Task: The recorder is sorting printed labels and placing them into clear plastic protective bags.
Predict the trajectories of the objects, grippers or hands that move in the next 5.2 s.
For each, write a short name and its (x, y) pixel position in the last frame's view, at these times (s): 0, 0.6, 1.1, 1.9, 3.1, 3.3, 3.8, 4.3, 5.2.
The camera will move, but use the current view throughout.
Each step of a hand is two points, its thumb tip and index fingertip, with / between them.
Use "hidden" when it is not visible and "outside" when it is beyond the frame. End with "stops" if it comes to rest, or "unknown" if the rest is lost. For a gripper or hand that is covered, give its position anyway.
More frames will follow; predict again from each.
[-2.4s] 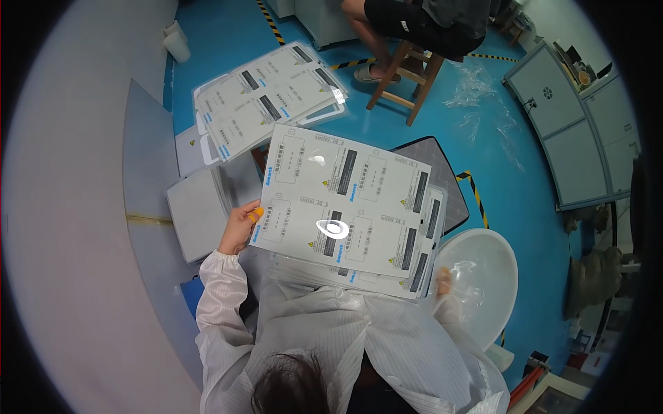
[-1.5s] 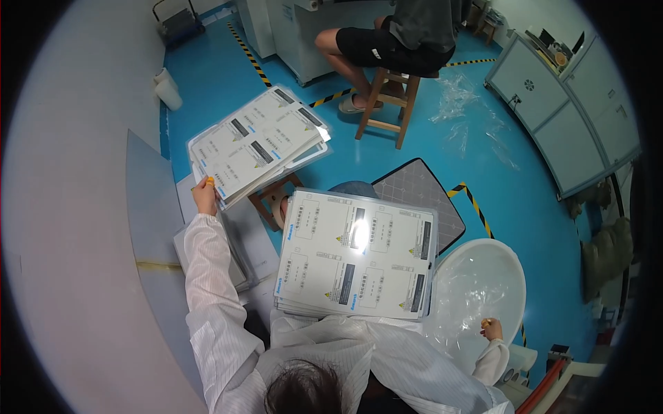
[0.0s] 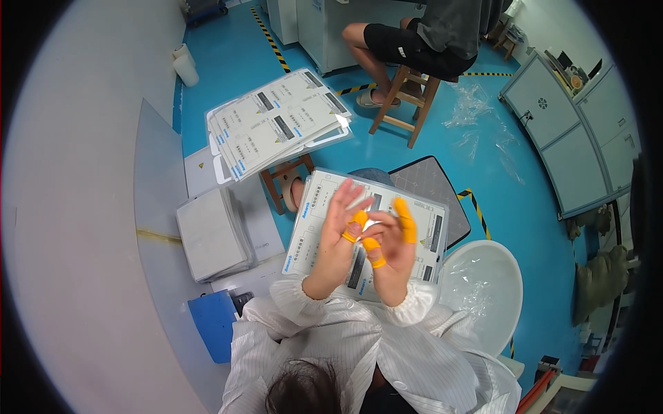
left hand: (363, 218)/(353, 182) (355, 215)/(315, 174) (351, 210)/(311, 170) (348, 207)/(311, 167) unknown
right hand: (370, 245)/(398, 201) (349, 270)/(393, 222) (354, 256)/(388, 212) (351, 252)/(384, 213) (350, 249)/(379, 203) (354, 243)/(383, 198) (352, 242)/(382, 196) (354, 236)/(380, 192) (344, 237)/(371, 192)

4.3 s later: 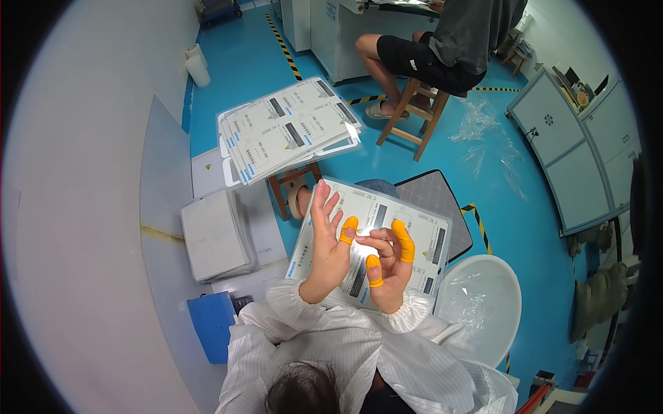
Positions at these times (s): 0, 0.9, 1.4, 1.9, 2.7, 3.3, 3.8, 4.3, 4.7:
right hand: (369, 263)/(394, 223) (359, 263)/(386, 224) (362, 261)/(388, 220) (361, 261)/(384, 220) (360, 278)/(393, 237) (355, 277)/(385, 246) (359, 274)/(392, 241) (351, 271)/(377, 232) (347, 258)/(362, 220)

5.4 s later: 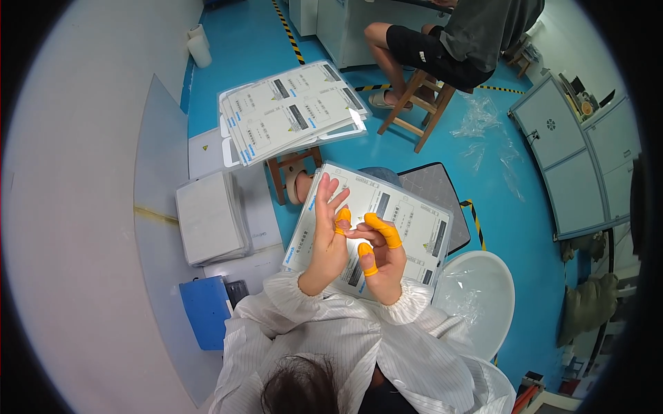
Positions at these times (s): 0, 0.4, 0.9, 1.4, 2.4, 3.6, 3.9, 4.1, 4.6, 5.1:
printed label sheet: (371, 229) (371, 229) (365, 232) (366, 225) (367, 222) (370, 220) (371, 219) (370, 217) (359, 210) (293, 102)
clear plastic film: hidden hidden hidden hidden hidden hidden (316, 231) (342, 207) (381, 196) (482, 224)
left hand: (348, 214)/(326, 176) (279, 235)/(271, 206) (290, 264)/(290, 252) (290, 260)/(292, 256) (286, 238)/(288, 223) (282, 227)/(280, 213) (288, 223)/(293, 218) (287, 224)/(293, 216) (294, 185)/(300, 176) (231, 127)/(231, 121)
right hand: (361, 249)/(369, 218) (360, 233)/(360, 215) (324, 255)/(318, 244) (334, 246)/(326, 234) (298, 253)/(306, 240) (315, 235)/(311, 232) (328, 225)/(321, 223) (372, 203)/(368, 199) (425, 206)/(422, 202) (538, 266)/(536, 265)

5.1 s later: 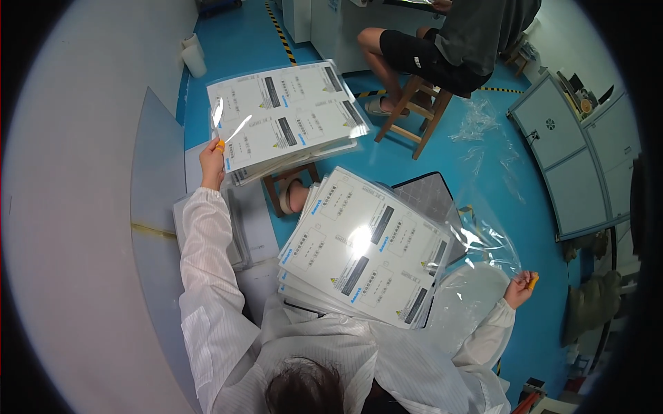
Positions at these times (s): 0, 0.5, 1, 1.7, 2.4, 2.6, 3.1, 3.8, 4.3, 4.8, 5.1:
printed label sheet: (368, 246) (368, 246) (362, 236) (362, 233) (360, 233) (361, 233) (358, 232) (278, 143) (274, 124) (269, 127) (269, 127)
printed label sheet: hidden hidden hidden hidden hidden hidden hidden (354, 242) (354, 242) (354, 242) (338, 235)
clear plastic film: (481, 236) (443, 238) (388, 242) (387, 240) (395, 241) (391, 249) (411, 230) (495, 198) (489, 215) (392, 226) (385, 243)
left hand: (222, 144)/(222, 137) (226, 156)/(223, 148) (274, 254)/(278, 243) (278, 260)/(289, 244) (277, 262)/(285, 236) (278, 263)/(286, 237) (278, 256)/(285, 238) (209, 180)/(215, 171) (215, 150)/(215, 146) (268, 231)/(272, 222) (275, 248)/(278, 237)
right hand: (538, 277)/(536, 276) (494, 241)/(488, 232) (312, 262)/(315, 259) (297, 272)/(308, 261) (319, 250)/(318, 244) (309, 267)/(308, 257) (374, 220)/(367, 217) (527, 250)/(524, 256) (549, 258)/(541, 256) (338, 259)/(333, 256) (314, 266)/(314, 257)

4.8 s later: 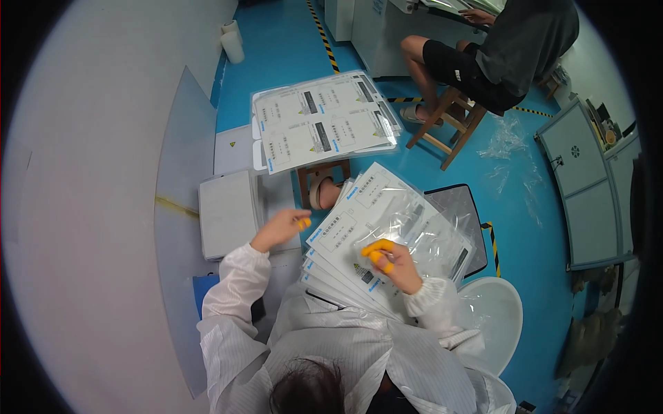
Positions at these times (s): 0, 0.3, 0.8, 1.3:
clear plastic film: (425, 234) (413, 248) (413, 245) (410, 250)
left hand: (304, 224)/(309, 215) (311, 241)/(314, 231) (318, 241)/(322, 233) (317, 242)/(320, 236)
right hand: (374, 258)/(368, 255) (344, 262)/(345, 253) (334, 251)/(346, 243) (329, 255)/(335, 248)

